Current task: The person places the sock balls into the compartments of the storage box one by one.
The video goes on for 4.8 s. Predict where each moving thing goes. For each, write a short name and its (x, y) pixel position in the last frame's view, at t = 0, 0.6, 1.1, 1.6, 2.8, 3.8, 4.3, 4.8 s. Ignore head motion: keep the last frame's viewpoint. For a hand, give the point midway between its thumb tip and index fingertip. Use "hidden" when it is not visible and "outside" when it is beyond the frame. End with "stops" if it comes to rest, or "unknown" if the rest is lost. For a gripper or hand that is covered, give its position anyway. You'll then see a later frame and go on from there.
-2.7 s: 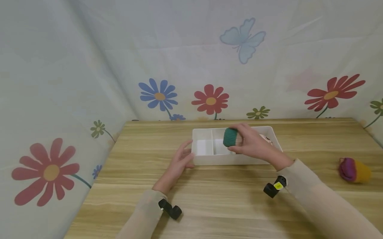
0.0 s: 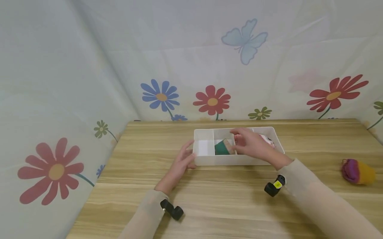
right hand: (226, 139) (235, 140) (242, 140) (249, 140) (275, 144) (298, 144) (315, 145) (330, 148)

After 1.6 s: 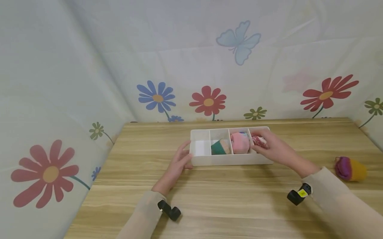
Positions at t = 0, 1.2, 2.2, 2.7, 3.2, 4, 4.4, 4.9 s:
right hand: (245, 140) (270, 143) (293, 143) (309, 144) (324, 146) (341, 149) (340, 158) (333, 161)

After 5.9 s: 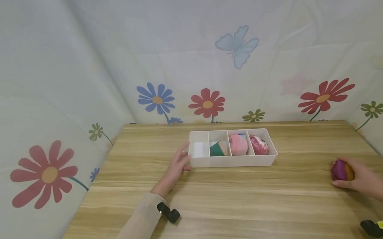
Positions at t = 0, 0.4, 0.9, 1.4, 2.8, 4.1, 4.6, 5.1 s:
purple and orange sock ball: (344, 171) (342, 170) (339, 166) (333, 160) (315, 142) (289, 134) (281, 133) (273, 133)
right hand: (327, 170) (325, 167) (323, 162) (316, 157) (299, 140) (277, 133) (269, 132) (262, 131)

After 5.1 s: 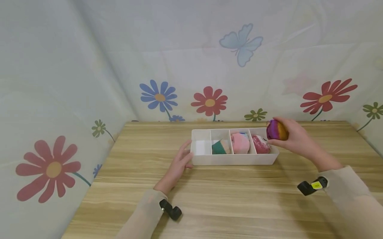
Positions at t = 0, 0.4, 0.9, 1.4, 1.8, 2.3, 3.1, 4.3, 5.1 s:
purple and orange sock ball: (278, 131) (267, 131) (257, 132) (247, 134) (241, 133) (232, 134) (218, 135) (202, 136) (200, 138)
right hand: (264, 130) (255, 131) (245, 132) (236, 133) (230, 133) (221, 134) (207, 135) (192, 136) (190, 138)

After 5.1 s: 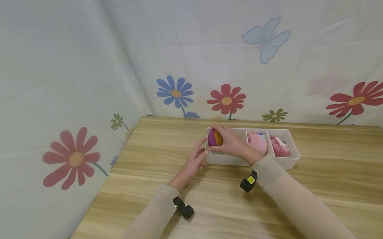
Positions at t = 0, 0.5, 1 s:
purple and orange sock ball: (215, 138) (216, 142) (217, 146)

